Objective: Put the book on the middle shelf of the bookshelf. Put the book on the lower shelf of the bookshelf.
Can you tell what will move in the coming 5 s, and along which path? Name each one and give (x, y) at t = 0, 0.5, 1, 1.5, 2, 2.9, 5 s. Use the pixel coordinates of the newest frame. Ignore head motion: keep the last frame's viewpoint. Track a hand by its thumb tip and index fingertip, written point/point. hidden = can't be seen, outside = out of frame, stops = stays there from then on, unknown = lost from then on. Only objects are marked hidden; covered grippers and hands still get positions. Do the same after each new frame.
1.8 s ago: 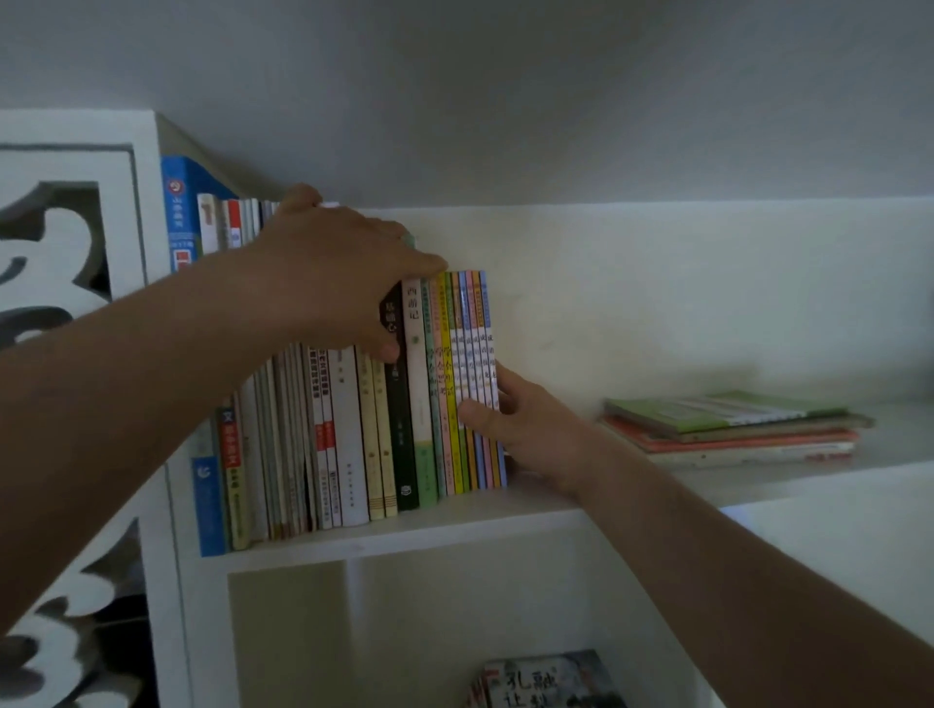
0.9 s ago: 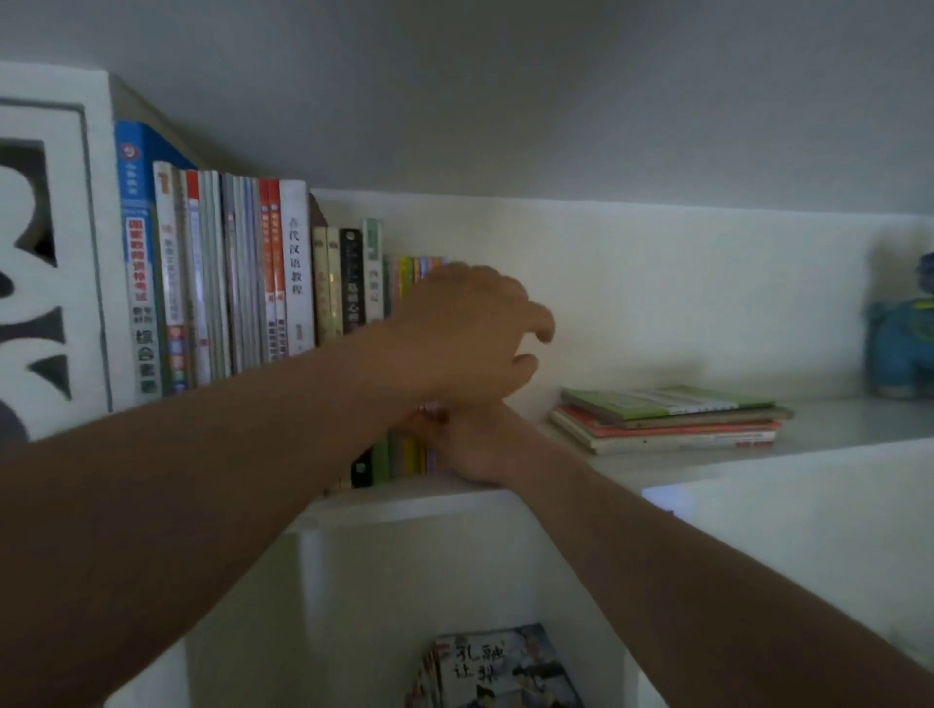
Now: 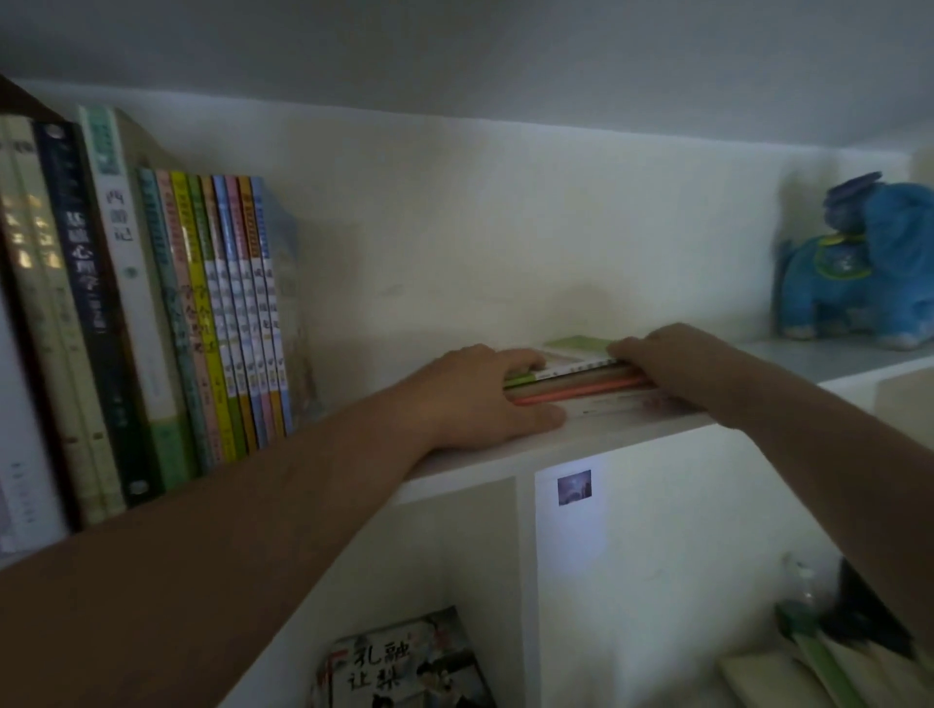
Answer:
small bundle of thin green, red and white books: (578, 378) (556, 322) (364, 267) (312, 352) (324, 327) (319, 340) hidden
left hand: (567, 414)/(549, 360) (520, 408)/(508, 334) (396, 318)/(338, 236) (292, 267)/(341, 234) (300, 319)/(330, 156) (326, 283)/(332, 159) outside
right hand: (610, 349)/(636, 379) (593, 276)/(592, 280) (367, 293)/(390, 281) (285, 307)/(301, 274) (264, 337)/(325, 254) (277, 359)/(307, 280) outside

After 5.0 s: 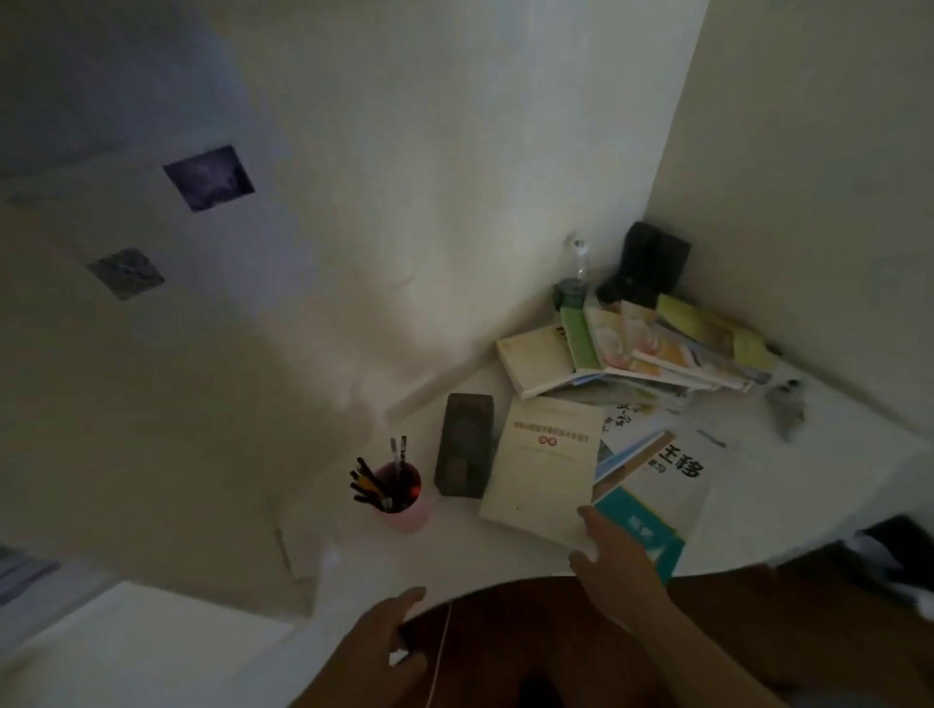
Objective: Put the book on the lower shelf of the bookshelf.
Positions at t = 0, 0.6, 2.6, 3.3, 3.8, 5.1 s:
cream book with red title: (544, 470) (562, 457) hidden hidden hidden hidden
left hand: (436, 640)/(428, 577) (526, 487)/(487, 465) unknown
right hand: (570, 554)/(579, 513) (579, 479)/(612, 440) unknown

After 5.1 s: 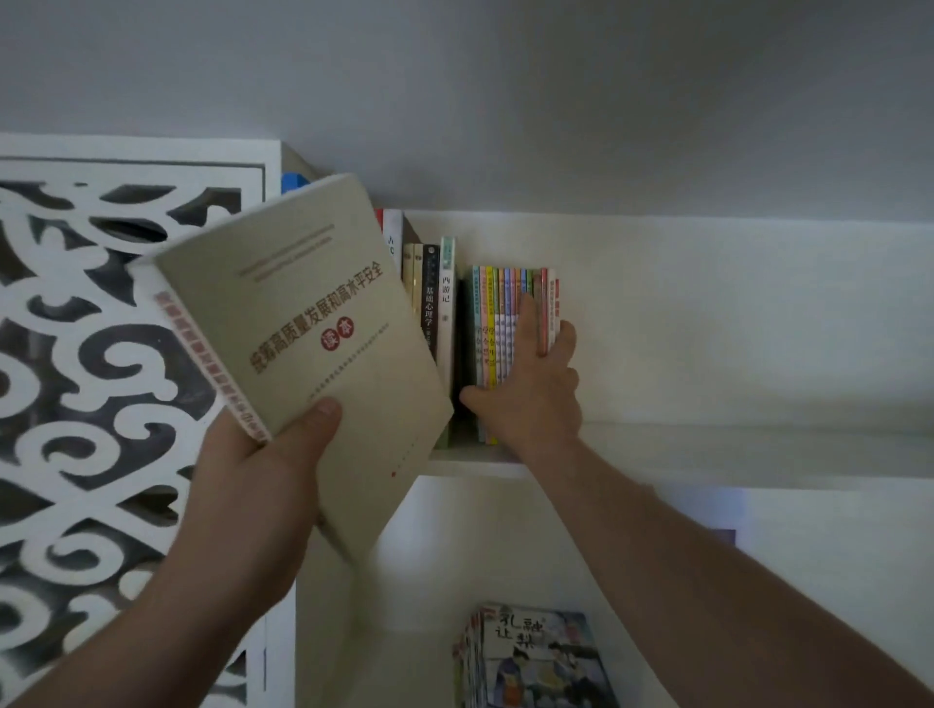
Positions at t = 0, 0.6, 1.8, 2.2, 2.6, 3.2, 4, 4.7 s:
small bundle of thin green, red and white books: (547, 328) (634, 319) (544, 316) (550, 316) (546, 316) (544, 321) (567, 318) (588, 307)
cream book with red title: (306, 358) (465, 325) (460, 348) (468, 343) (468, 343) (468, 343) (468, 343) hidden
set of thin books with multicolored spines: (502, 350) (579, 359) (499, 349) (504, 344) (501, 343) (501, 343) (525, 337) (548, 340)
black-spined green book bunched with two cream books: (423, 292) (423, 292) (423, 292) (423, 292) (423, 292) (395, 331) (350, 293) (475, 284)
left hand: (336, 397)/(333, 371) (463, 344)/(450, 269) (479, 380)/(451, 299) (456, 381)/(439, 305) (450, 302)/(435, 236) (446, 297)/(418, 237) (395, 322)/(319, 267) (470, 332)/(393, 266)
right hand: (463, 396)/(532, 297) (547, 386)/(625, 290) (464, 376)/(533, 289) (475, 375)/(535, 292) (477, 374)/(534, 290) (469, 371)/(528, 290) (483, 383)/(548, 290) (506, 380)/(573, 286)

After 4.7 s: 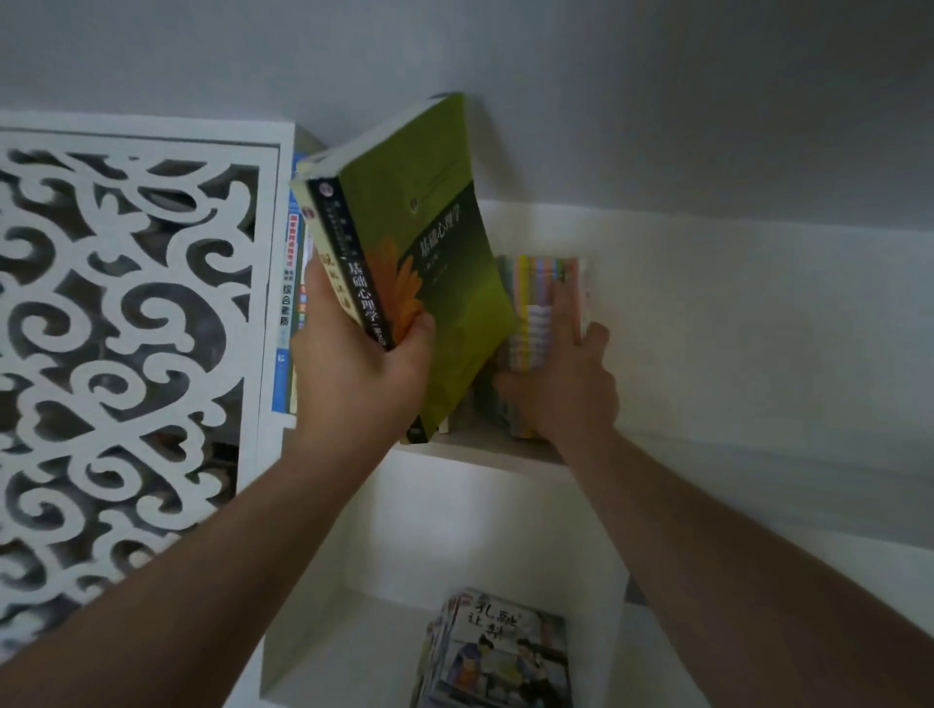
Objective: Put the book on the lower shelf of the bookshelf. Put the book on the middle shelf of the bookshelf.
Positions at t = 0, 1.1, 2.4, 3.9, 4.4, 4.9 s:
small bundle of thin green, red and white books: (578, 304) (576, 318) (541, 333) (527, 362) stops
cream book with red title: hidden (430, 274) (411, 285) stops
set of thin books with multicolored spines: (531, 333) (528, 339) (493, 344) (480, 364) stops
black-spined green book bunched with two cream books: (406, 263) (459, 326) (439, 316) stops
left hand: (421, 313)/(351, 243) (495, 359)/(474, 281) (423, 371)/(410, 301) (408, 510)/(402, 401) unknown
right hand: (487, 370)/(564, 281) (492, 372)/(577, 310) (448, 376)/(515, 325) (504, 366)/(542, 360) outside outside

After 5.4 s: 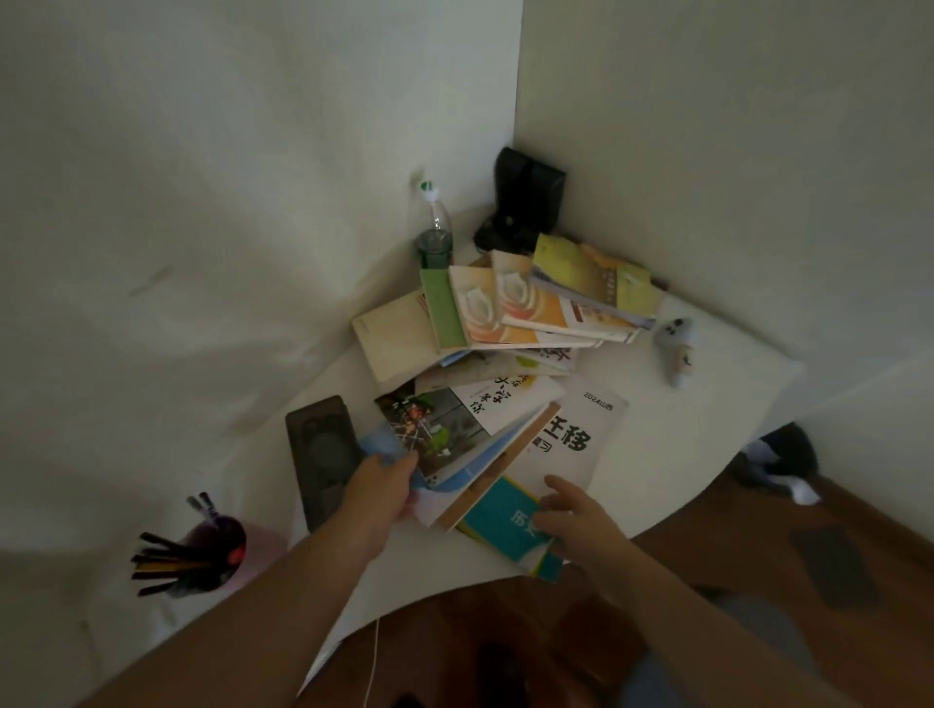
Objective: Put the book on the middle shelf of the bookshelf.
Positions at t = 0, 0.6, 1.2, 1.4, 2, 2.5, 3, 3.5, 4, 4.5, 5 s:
cream textbook with blue logo and red stripe: (398, 337) (402, 339) (472, 486) (489, 522) hidden hidden hidden hidden hidden hidden hidden
left hand: (419, 455)/(413, 463) (392, 359)/(391, 381) (480, 562)/(463, 551) (386, 545)/(402, 547) unknown
right hand: (533, 524)/(543, 485) (452, 477)/(455, 424) (495, 489)/(511, 462) (518, 513)/(525, 473) unknown

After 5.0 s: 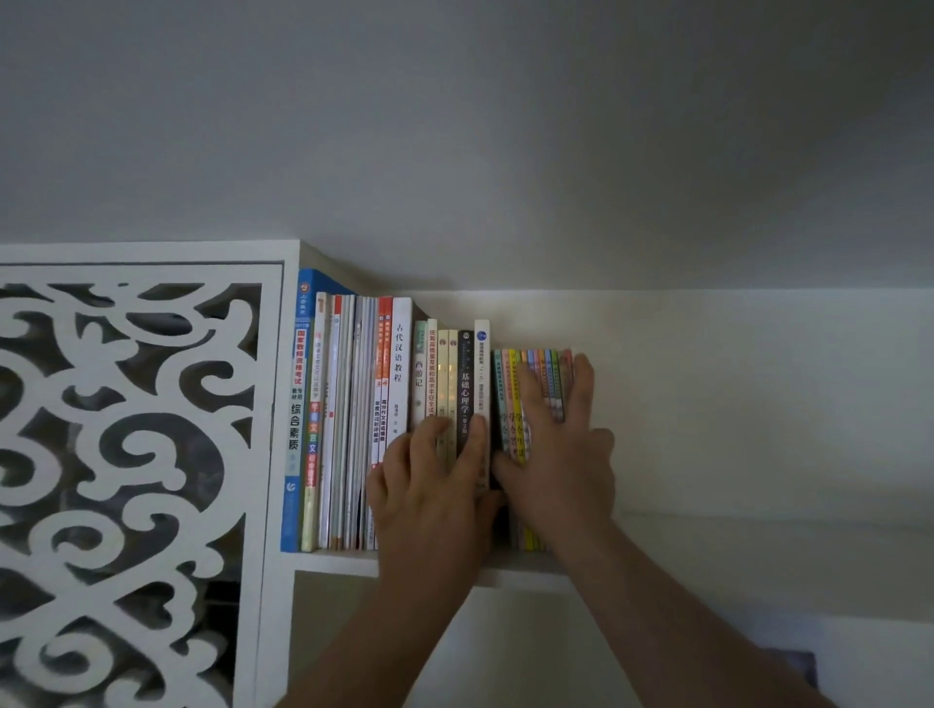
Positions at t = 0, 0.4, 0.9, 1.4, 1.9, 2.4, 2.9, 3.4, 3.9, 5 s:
small bundle of thin green, red and white books: (562, 390) (581, 390) (577, 383) (582, 391) (588, 400) (643, 411) (630, 446) (570, 420) (577, 416) hidden
set of thin books with multicolored spines: (520, 431) (541, 432) (559, 423) (535, 547) (522, 522) (568, 519) (565, 448) (526, 434) (516, 437) hidden
black-spined green book bunched with two cream books: (455, 394) (455, 394) (455, 394) (454, 418) (452, 442) (504, 443) (475, 440) (475, 440) (475, 440) hidden
cream textbook with blue logo and red stripe: (483, 416) (494, 419) (503, 393) (409, 433) (245, 422) (423, 382) (449, 425) (439, 417) (439, 417) hidden
left hand: (494, 499)/(470, 425) (504, 515)/(486, 435) (512, 445)/(516, 356) (391, 497)/(378, 384) (245, 506)/(196, 379) (442, 447)/(418, 354) (455, 492)/(439, 399) (461, 475)/(441, 395) (490, 484)/(469, 409) outside
right hand: (490, 441)/(530, 358) (494, 450)/(593, 362) (511, 445)/(603, 364) (479, 419)/(487, 354) (433, 435)/(453, 344) (490, 441)/(499, 368) (606, 439)/(649, 406) (519, 450)/(558, 424) (526, 485)/(574, 469) outside

